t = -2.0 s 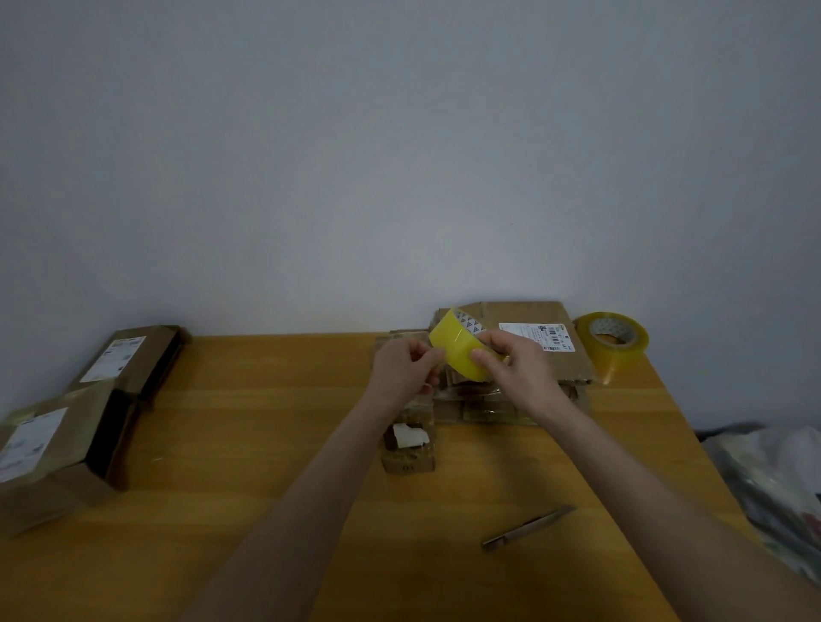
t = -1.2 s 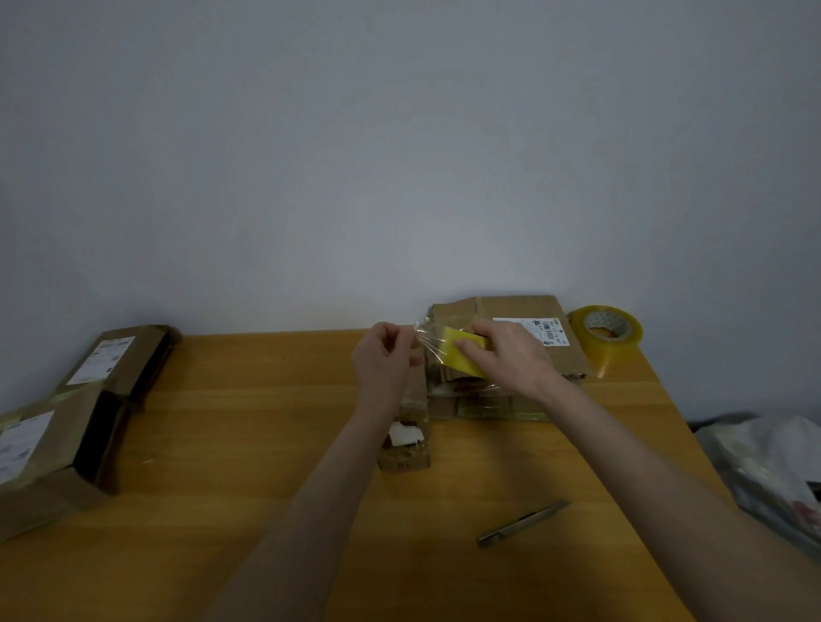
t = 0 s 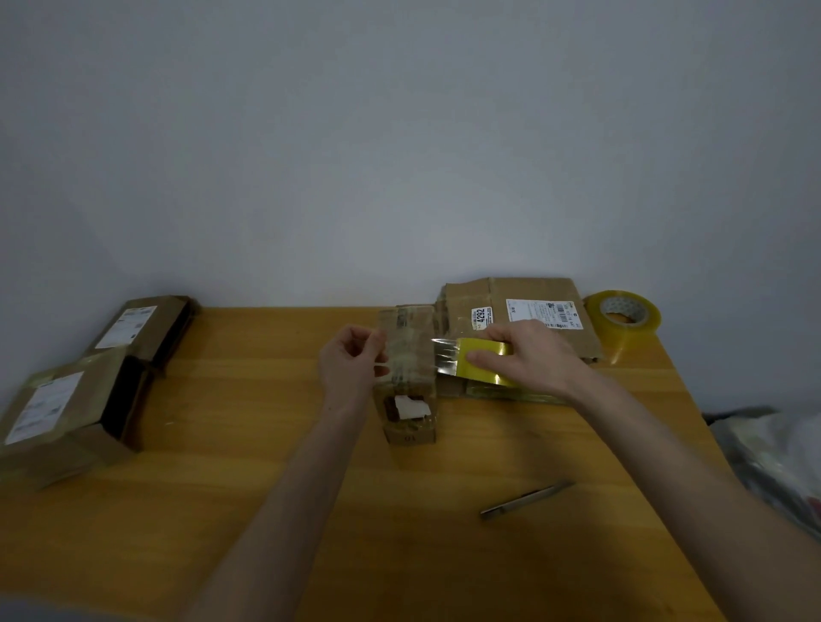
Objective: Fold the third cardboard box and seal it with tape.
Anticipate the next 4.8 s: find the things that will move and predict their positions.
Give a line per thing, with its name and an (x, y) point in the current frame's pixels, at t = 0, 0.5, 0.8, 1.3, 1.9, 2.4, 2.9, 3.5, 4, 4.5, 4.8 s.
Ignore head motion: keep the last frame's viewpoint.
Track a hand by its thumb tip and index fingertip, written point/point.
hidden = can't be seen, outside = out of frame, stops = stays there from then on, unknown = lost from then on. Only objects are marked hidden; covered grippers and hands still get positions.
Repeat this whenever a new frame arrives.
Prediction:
thin yellow tape roll: (485, 362) (487, 386) (483, 387) (464, 382) (452, 386) (461, 397) (486, 390) (498, 390) (505, 395) (501, 401) (500, 394)
small cardboard box: (408, 372) (408, 372) (408, 372) (408, 372) (408, 372) (403, 348) (408, 347) (411, 360) stops
utility knife: (526, 499) (526, 499) (526, 499) (526, 499) (526, 499) (526, 499) (526, 499) (526, 499) (500, 484) (448, 550) (415, 591)
left hand: (376, 327)/(380, 339) (321, 354)/(325, 366) (328, 374)/(332, 386) (347, 373)/(349, 379) (384, 369)/(390, 343) (431, 377)/(419, 353) (430, 377)/(423, 358) (499, 441)/(494, 432) (489, 475)/(484, 476) (463, 539)/(451, 504) (452, 527)/(449, 503)
right hand: (464, 351)/(480, 358) (465, 369)/(496, 384) (465, 369)/(478, 377) (455, 368)/(462, 363) (438, 369)/(449, 369) (456, 391)/(461, 399) (470, 379)/(479, 374) (473, 365)/(470, 363) stops

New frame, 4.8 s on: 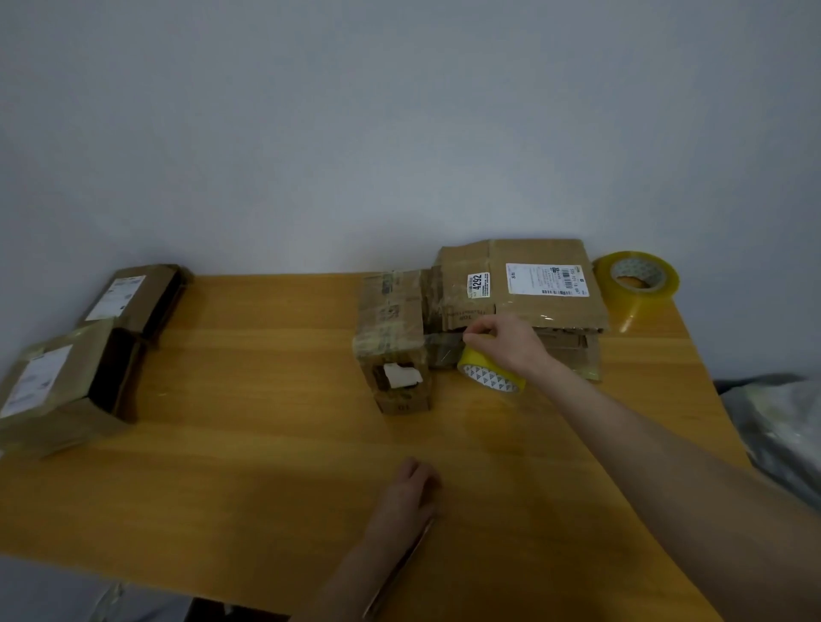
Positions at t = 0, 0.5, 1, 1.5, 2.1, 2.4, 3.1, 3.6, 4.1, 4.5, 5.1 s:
thin yellow tape roll: (491, 369) (492, 372) (484, 379) (488, 380) (481, 371) (503, 365) (508, 373) (513, 372) (561, 408) stops
utility knife: (400, 564) (400, 564) (440, 474) (428, 364) (434, 357) (444, 409) (437, 469) stops
left hand: (439, 503)/(438, 478) (449, 438)/(436, 434) (444, 467)/(427, 465) (416, 372)/(423, 350) (418, 370)/(430, 347) (421, 410)/(430, 402) (484, 337)/(483, 319) (490, 346)/(490, 344) (342, 362)/(340, 338) (376, 357)/(351, 328) (366, 343)/(363, 320)
right hand: (463, 333)/(461, 332) (464, 335)/(463, 334) (457, 340)/(457, 340) (463, 336)/(466, 339) (460, 329)/(461, 333) (482, 318)/(485, 322) (494, 336)/(496, 339) (498, 354)/(508, 328) (485, 377)/(484, 356) (399, 359)/(424, 322) (411, 340)/(430, 314)

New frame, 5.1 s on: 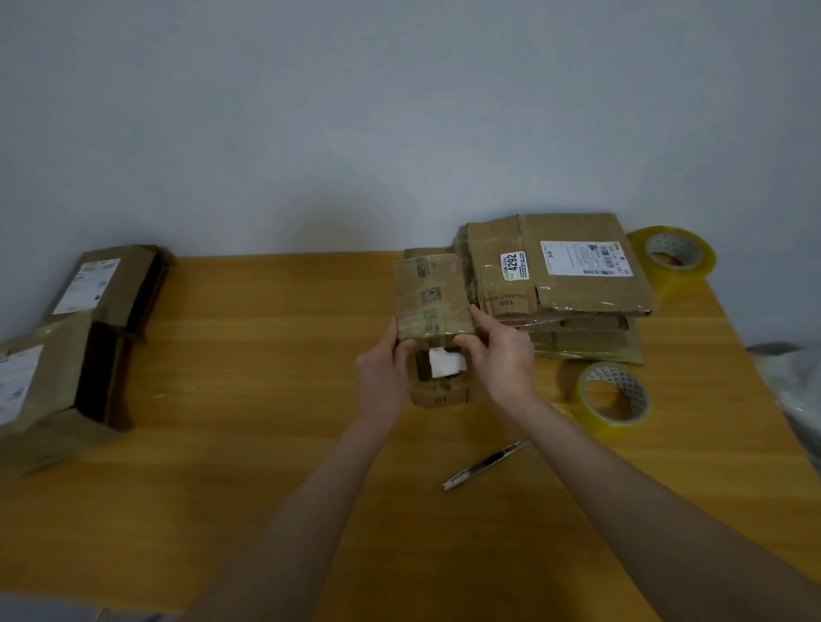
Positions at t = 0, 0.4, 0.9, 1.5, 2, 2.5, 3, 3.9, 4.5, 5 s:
thin yellow tape roll: (611, 398) (611, 398) (611, 398) (611, 398) (611, 398) (611, 398) (611, 398) (536, 321) (547, 353) (544, 391)
small cardboard box: (434, 321) (435, 318) (432, 323) (411, 321) (411, 348) (436, 301) (431, 323) stops
left hand: (407, 336)/(399, 309) (420, 318)/(381, 300) (401, 326)/(401, 314) (418, 347)/(362, 280) (371, 324)/(345, 277) (404, 308)/(392, 272) (410, 325)/(384, 289) (530, 308)/(522, 293) (471, 325)/(483, 337) (445, 343)/(449, 349)
right hand: (457, 331)/(474, 301) (447, 319)/(468, 302) (453, 348)/(464, 316) (475, 318)/(477, 292) (457, 336)/(461, 331) (464, 326)/(481, 349) (529, 356)/(545, 348) (538, 316)/(549, 336) (545, 351)/(565, 362) (532, 392)/(553, 406)

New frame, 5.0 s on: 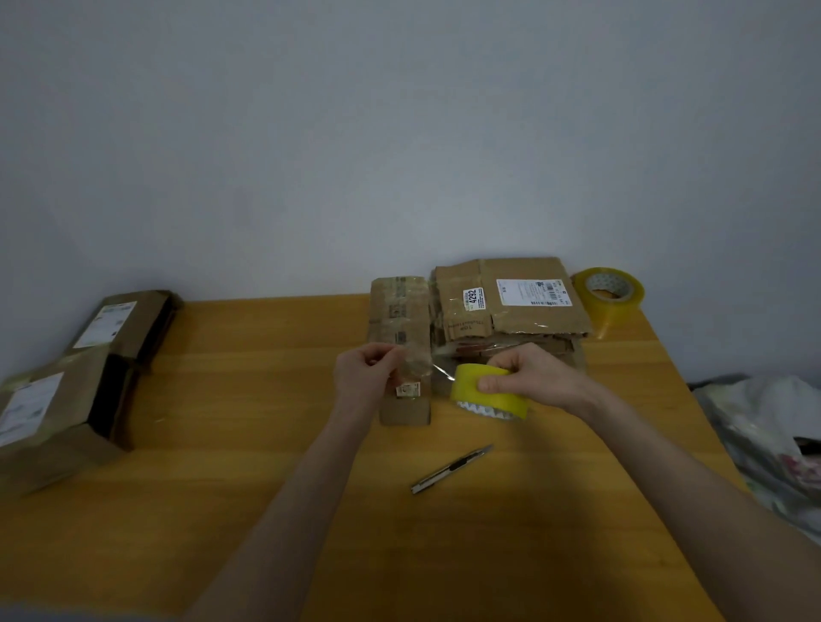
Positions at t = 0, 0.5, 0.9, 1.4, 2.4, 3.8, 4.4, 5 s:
thin yellow tape roll: (489, 391) (484, 381) (473, 391) (458, 365) (426, 372) (436, 401) (429, 393) (439, 395)
small cardboard box: (400, 344) (400, 344) (400, 344) (400, 344) (373, 347) (381, 370) (376, 355) (374, 357)
left hand: (403, 350)/(407, 353) (365, 360)/(367, 368) (346, 378)/(347, 384) (354, 360)/(358, 369) (339, 359)/(342, 348) (367, 377)/(354, 398) (371, 380)/(374, 360) (372, 403)/(382, 370)
right hand: (470, 383)/(485, 393) (472, 374)/(473, 353) (459, 382)/(456, 360) (448, 359)/(458, 345) (410, 358)/(418, 357) (422, 388)/(421, 379) (415, 379)/(419, 377) (432, 393)/(443, 393)

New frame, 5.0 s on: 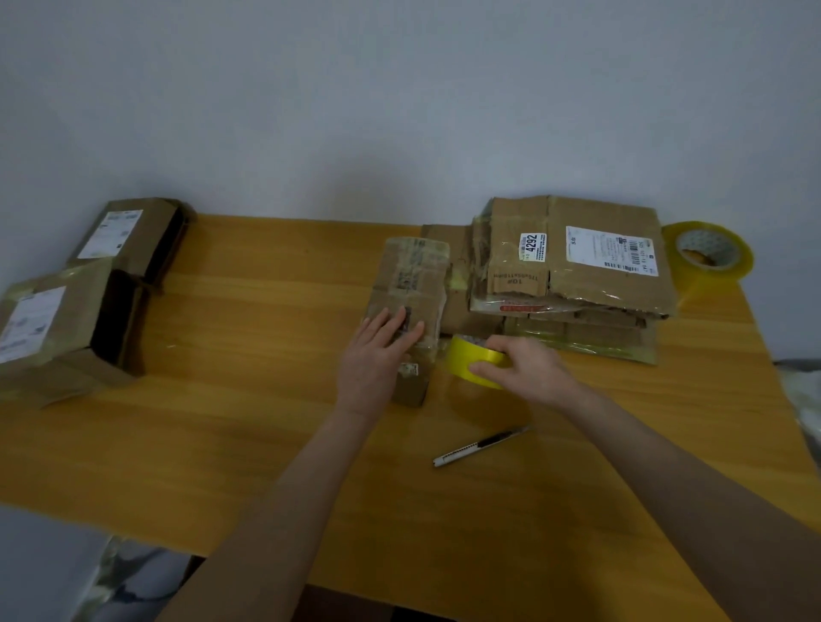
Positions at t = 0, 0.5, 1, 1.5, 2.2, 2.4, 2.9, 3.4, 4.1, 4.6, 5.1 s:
thin yellow tape roll: (476, 362) (498, 365) (493, 357) (494, 365) (486, 373) (487, 373) (505, 375) (540, 365) (576, 381) (573, 409) (573, 409)
small cardboard box: (405, 314) (406, 314) (410, 313) (410, 313) (410, 313) (410, 313) (410, 313) (410, 313) (410, 313) (408, 289) (410, 300)
utility knife: (480, 446) (480, 446) (498, 441) (419, 401) (446, 359) (455, 361) (434, 412) hidden hidden (419, 444) (419, 444)
left hand: (398, 362)/(413, 327) (390, 360)/(412, 326) (490, 443)/(479, 425) (417, 412)/(411, 401) (429, 383)/(437, 344) (427, 385)/(438, 358) (413, 430)/(427, 403) (525, 334)/(515, 325) (536, 360)/(541, 363) (390, 339)/(371, 302) (394, 334)/(372, 289)
right hand: (469, 364)/(483, 364) (482, 356)/(480, 331) (474, 324)/(472, 324) (473, 328)/(474, 330) (468, 332)/(469, 334) (471, 331)/(471, 332) (482, 329)/(483, 336) (532, 332)/(529, 333) (571, 382)/(563, 353) (406, 364)/(429, 315) (420, 332)/(442, 329)

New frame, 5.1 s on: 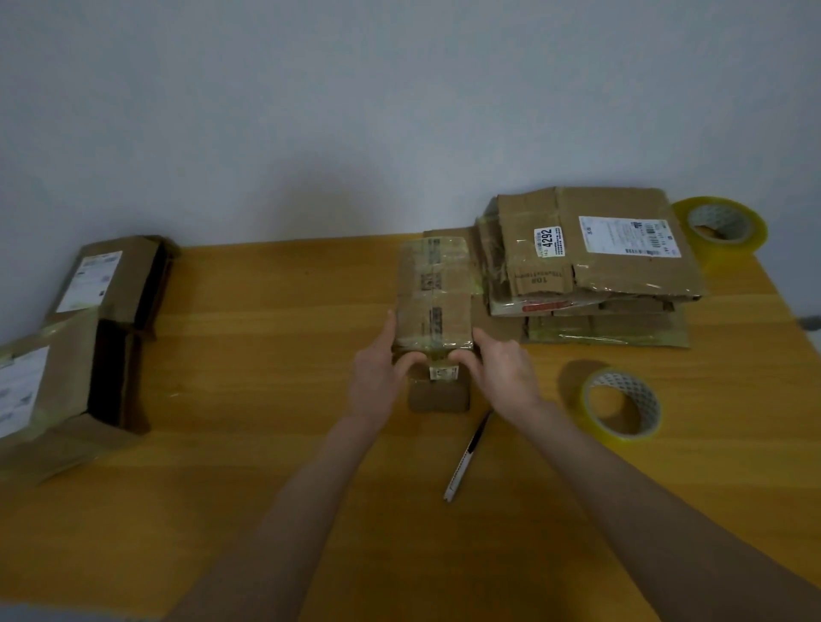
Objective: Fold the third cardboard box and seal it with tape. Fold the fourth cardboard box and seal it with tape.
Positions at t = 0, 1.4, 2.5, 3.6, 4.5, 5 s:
small cardboard box: (434, 314) (443, 314) (329, 301) (134, 259) (121, 249) (121, 249)
left hand: (422, 352)/(390, 307) (414, 328)/(414, 324) (265, 327)/(263, 327) outside (258, 295)/(253, 254) (504, 336)/(494, 296)
right hand: (450, 347)/(469, 340) (467, 336)/(478, 338) (336, 325)/(347, 311) (3, 272)/(34, 263) (286, 303)/(318, 266) (544, 346)/(574, 307)

